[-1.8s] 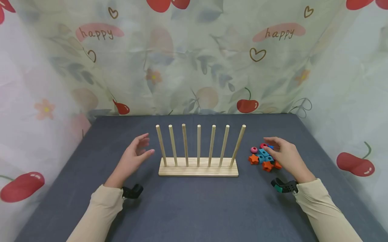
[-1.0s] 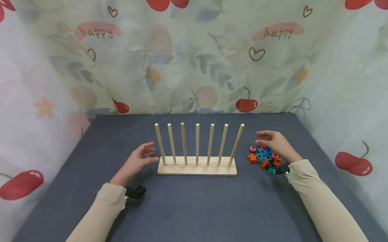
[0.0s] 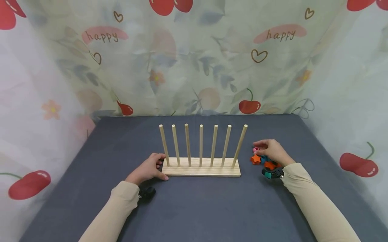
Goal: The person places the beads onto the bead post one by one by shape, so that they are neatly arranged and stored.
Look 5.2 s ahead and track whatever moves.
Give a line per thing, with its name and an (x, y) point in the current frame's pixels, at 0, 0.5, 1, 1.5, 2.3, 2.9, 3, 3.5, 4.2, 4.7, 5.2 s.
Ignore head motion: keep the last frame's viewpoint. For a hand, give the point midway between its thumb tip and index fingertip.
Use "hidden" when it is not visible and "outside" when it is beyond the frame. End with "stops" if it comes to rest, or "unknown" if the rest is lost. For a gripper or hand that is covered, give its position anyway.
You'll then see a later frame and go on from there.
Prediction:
pink round bead: (256, 150) (256, 150) (256, 150) (255, 135) (233, 105) (203, 113) (201, 113) (189, 122) (188, 127) (189, 142) (189, 150)
right hand: (251, 147) (252, 148) (251, 148) (250, 133) (229, 106) (201, 113) (198, 114) (187, 122) (187, 127) (188, 141) (189, 149)

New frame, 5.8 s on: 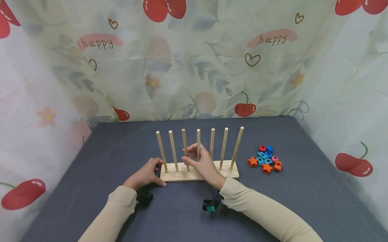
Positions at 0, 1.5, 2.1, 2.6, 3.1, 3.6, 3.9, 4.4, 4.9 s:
pink round bead: (186, 161) (188, 169) stops
pink round bead: (275, 159) (275, 159) (275, 159) (275, 159) (274, 159) (274, 158) (275, 154) (264, 137) (253, 120)
right hand: (185, 153) (219, 171) (264, 139) (266, 150) (269, 155) (269, 155) (270, 150) (259, 133) (250, 116)

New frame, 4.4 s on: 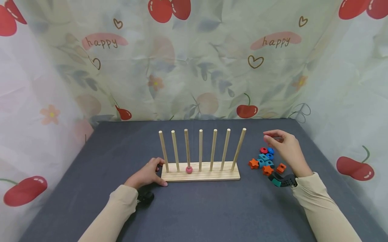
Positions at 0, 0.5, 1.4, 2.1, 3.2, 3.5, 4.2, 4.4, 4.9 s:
pink round bead: (267, 138) (257, 121) (201, 114) (187, 125) (185, 130) (186, 133) (187, 149) (188, 155) (189, 165)
right hand: (261, 134) (253, 117) (199, 113) (184, 125) (183, 128) (184, 130) (188, 146) (188, 151) (189, 162)

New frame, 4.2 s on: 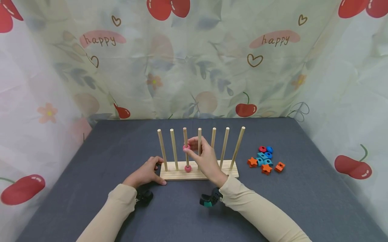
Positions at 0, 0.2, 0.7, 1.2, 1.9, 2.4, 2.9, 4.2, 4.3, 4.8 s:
pink round bead: (186, 148) (187, 154) (188, 164) stops
right hand: (186, 144) (187, 150) (188, 160) (188, 161) (195, 164) (211, 172) (244, 156) (251, 161) stops

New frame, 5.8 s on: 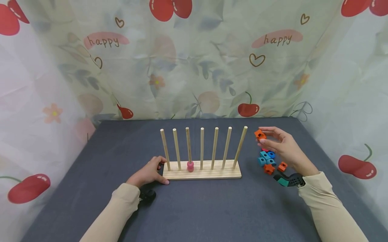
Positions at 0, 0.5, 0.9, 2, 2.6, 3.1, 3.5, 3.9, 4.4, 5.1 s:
orange star bead: (261, 135) (262, 126) (259, 111) (212, 118) (202, 126) (202, 130) (202, 142) (202, 153) (201, 162) (201, 166)
right hand: (257, 134) (260, 124) (255, 110) (212, 118) (202, 126) (202, 129) (202, 141) (202, 151) (202, 161) (202, 163)

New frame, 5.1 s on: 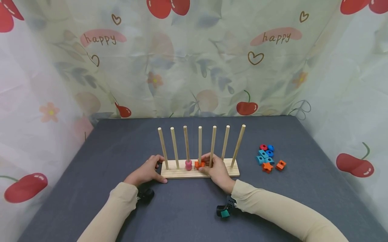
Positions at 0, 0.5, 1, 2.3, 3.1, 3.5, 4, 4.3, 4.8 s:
orange star bead: (281, 165) (281, 165) (281, 165) (281, 166) (282, 141) (272, 125) (246, 111) (225, 117) (208, 123)
right hand: (200, 162) (200, 163) (215, 169) (276, 163) (278, 141) (269, 124) (246, 110) (226, 116) (209, 123)

